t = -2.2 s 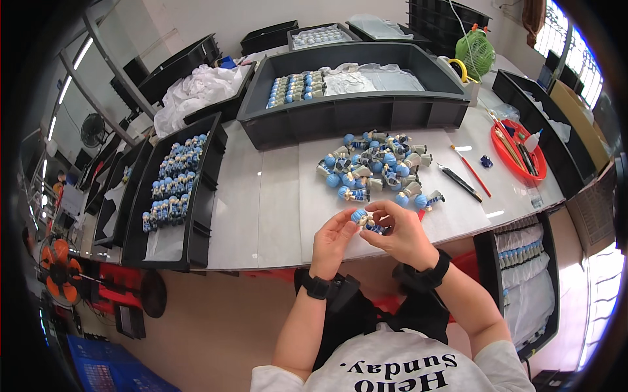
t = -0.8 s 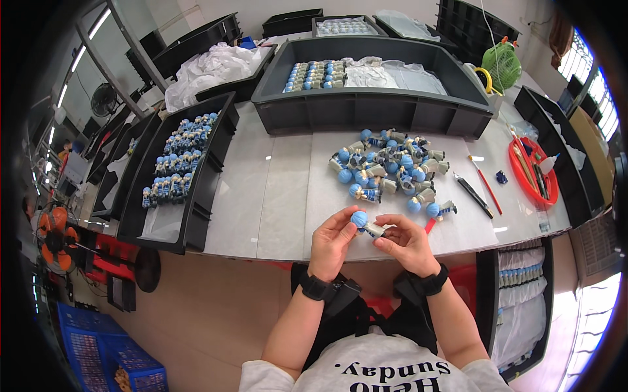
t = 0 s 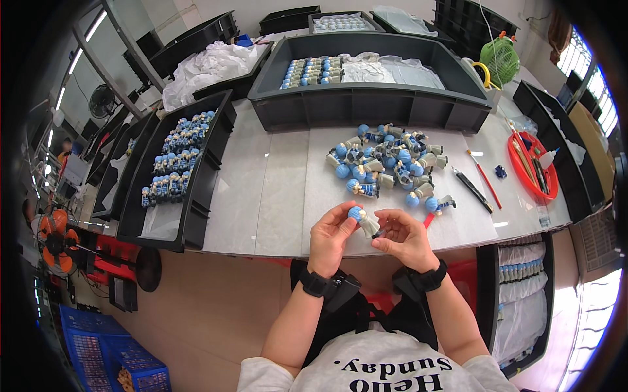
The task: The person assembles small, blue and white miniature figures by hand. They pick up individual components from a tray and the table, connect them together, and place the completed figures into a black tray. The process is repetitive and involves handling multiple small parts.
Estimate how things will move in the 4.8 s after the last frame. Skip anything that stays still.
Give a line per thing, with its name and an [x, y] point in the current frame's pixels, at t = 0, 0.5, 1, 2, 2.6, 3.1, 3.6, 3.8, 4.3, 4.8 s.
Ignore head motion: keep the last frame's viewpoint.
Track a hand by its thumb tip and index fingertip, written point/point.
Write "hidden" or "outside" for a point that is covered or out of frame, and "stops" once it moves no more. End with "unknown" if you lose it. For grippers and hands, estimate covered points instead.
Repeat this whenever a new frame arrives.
blue-haired miniature figure: [364, 220] [367, 220] [369, 220] [370, 222] [371, 219] [543, 269] [502, 308] stops
left hand: [353, 219]/[355, 203] [359, 215]/[362, 206] [358, 215]/[360, 205] [354, 216]/[354, 207] [342, 212]/[347, 206] [329, 213]/[333, 209] [335, 211]/[337, 205] [335, 214]/[339, 207] [350, 220]/[355, 213] [354, 221]/[358, 214]
right hand: [375, 243]/[377, 215] [394, 220]/[380, 219] [395, 219]/[379, 219] [374, 232]/[375, 217] [379, 229]/[376, 221] [536, 275]/[536, 273] [499, 315]/[502, 313] [501, 313]/[502, 315] [493, 224]/[494, 214] [449, 211]/[448, 199]

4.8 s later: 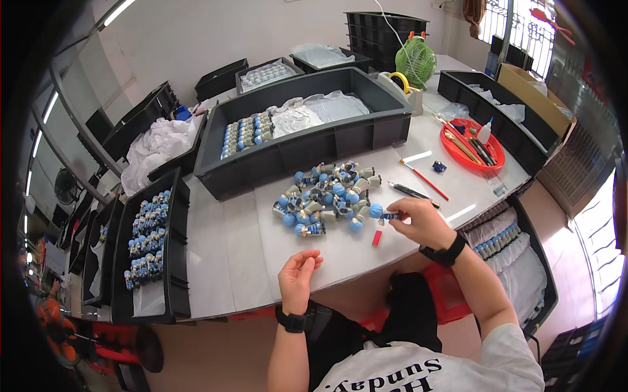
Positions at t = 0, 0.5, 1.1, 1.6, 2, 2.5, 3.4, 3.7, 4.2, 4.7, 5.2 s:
blue-haired miniature figure: [385, 214] [312, 251] [310, 255] [312, 251] [313, 251] [310, 252] [314, 249] stops
left hand: [311, 259]/[314, 252] [301, 256]/[303, 243] [300, 255]/[300, 244] [295, 251]/[302, 243] [296, 251]/[300, 242] [298, 252]/[300, 240] [307, 255]/[302, 239] [306, 253]/[307, 240] [309, 259]/[299, 241] [312, 263]/[298, 243] [313, 262]/[301, 241]
right hand: [394, 222]/[390, 212] [323, 262]/[316, 252] [321, 266]/[315, 252] [329, 255]/[319, 246] [330, 253]/[319, 244] [329, 258]/[320, 242] [327, 261]/[321, 238] [328, 265]/[321, 241] stops

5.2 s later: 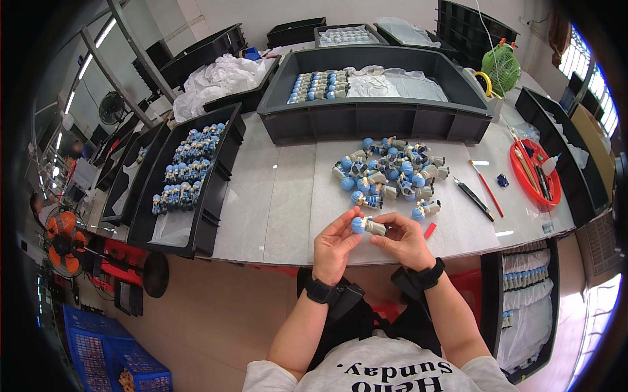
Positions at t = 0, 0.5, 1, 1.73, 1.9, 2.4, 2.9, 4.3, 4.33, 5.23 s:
blue-haired miniature figure: [367, 226] [370, 227] [370, 226] [519, 314] [512, 316] stops
blue-haired miniature figure: [425, 211] [425, 211] [425, 211] [425, 211] [425, 211] [425, 211] [425, 211] [373, 238] [373, 239] [377, 232]
left hand: [360, 235]/[353, 210] [360, 236]/[358, 215] [333, 226]/[334, 213] [328, 220]/[331, 214] [324, 221]/[331, 216] [340, 233]/[341, 227] [342, 229]/[349, 230] [361, 233]/[365, 218] stops
right hand: [373, 240]/[374, 220] [375, 242]/[382, 224] [380, 235]/[384, 220] [518, 319]/[518, 320] [510, 321]/[511, 323] [527, 292]/[529, 290] [444, 218]/[444, 201] [391, 242]/[382, 234] [390, 243]/[382, 234] [389, 248]/[390, 224]

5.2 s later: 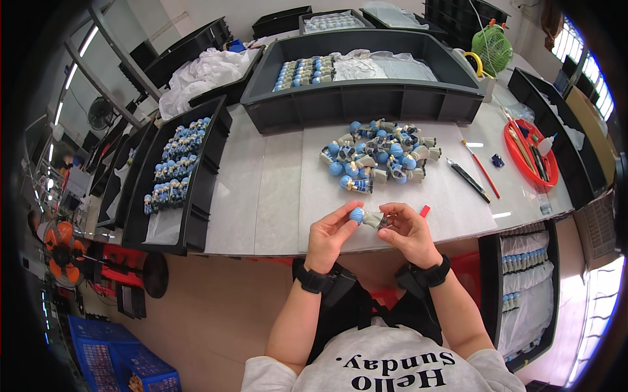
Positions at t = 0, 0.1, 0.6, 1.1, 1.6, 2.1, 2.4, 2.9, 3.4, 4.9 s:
blue-haired miniature figure: [368, 218] [370, 218] [366, 218] [363, 223] [539, 256] [516, 296] stops
blue-haired miniature figure: [416, 154] [416, 154] [416, 154] [416, 154] [416, 154] [416, 154] [416, 154] [416, 154] [421, 150] [362, 219]
left hand: [355, 222]/[356, 203] [358, 219]/[360, 205] [353, 218]/[357, 206] [333, 218]/[336, 206] [330, 211]/[334, 203] [327, 212]/[330, 203] [338, 217]/[341, 207] [348, 218]/[351, 210] [351, 219]/[356, 210] [349, 214]/[356, 200]
right hand: [382, 233]/[382, 209] [384, 230]/[384, 207] [382, 237]/[381, 209] [369, 231]/[365, 214] [538, 264]/[540, 260] [512, 300]/[515, 299] [519, 297]/[525, 296] [480, 172]/[480, 158] [425, 162]/[428, 149] [370, 239]/[371, 217]

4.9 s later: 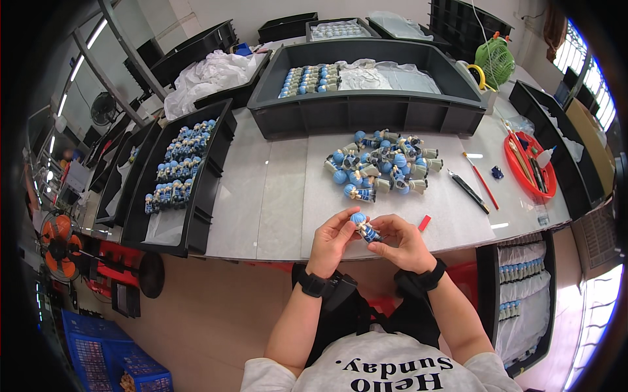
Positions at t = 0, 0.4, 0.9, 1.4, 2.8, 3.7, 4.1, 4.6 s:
blue-haired miniature figure: [365, 227] [366, 227] [365, 225] [362, 224] [521, 305] stops
left hand: [352, 222]/[359, 208] [356, 227]/[358, 210] [356, 234]/[356, 210] [351, 223]/[356, 211] [328, 217]/[331, 209] [349, 227]/[351, 216] unknown
right hand: [372, 247]/[374, 225] [376, 240]/[381, 218] [373, 241]/[377, 216] [372, 252]/[375, 218] [515, 309]/[518, 309] [540, 253]/[545, 246] [442, 157]/[442, 143] [403, 171]/[405, 154]

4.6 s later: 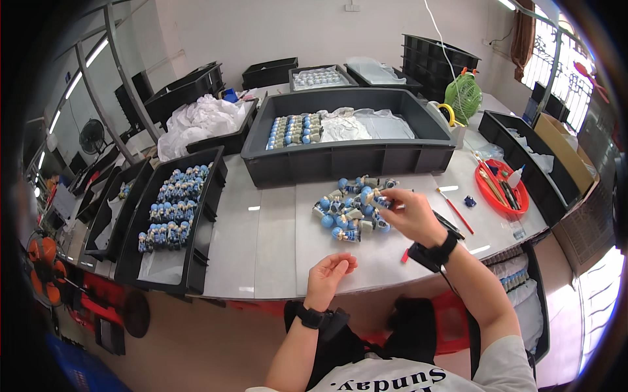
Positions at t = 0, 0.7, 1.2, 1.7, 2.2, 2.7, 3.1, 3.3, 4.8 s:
blue-haired miniature figure: [376, 199] [350, 267] [349, 264] [353, 261] [353, 264] [350, 267] [347, 268] [339, 268] [509, 315]
left hand: [345, 263]/[350, 255] [335, 256]/[344, 248] [338, 257]/[343, 246] [346, 264]/[344, 247] [344, 258]/[347, 251] [347, 265]/[343, 249] [338, 265]/[338, 250] [332, 261]/[334, 250] [324, 262]/[325, 253]
right hand: [384, 212]/[384, 196] [362, 269]/[353, 261] [363, 273]/[363, 250] [364, 272]/[364, 247] [365, 276]/[365, 248] [358, 281]/[360, 253] [357, 277]/[357, 256] [362, 270]/[359, 255] [519, 302]/[521, 301]

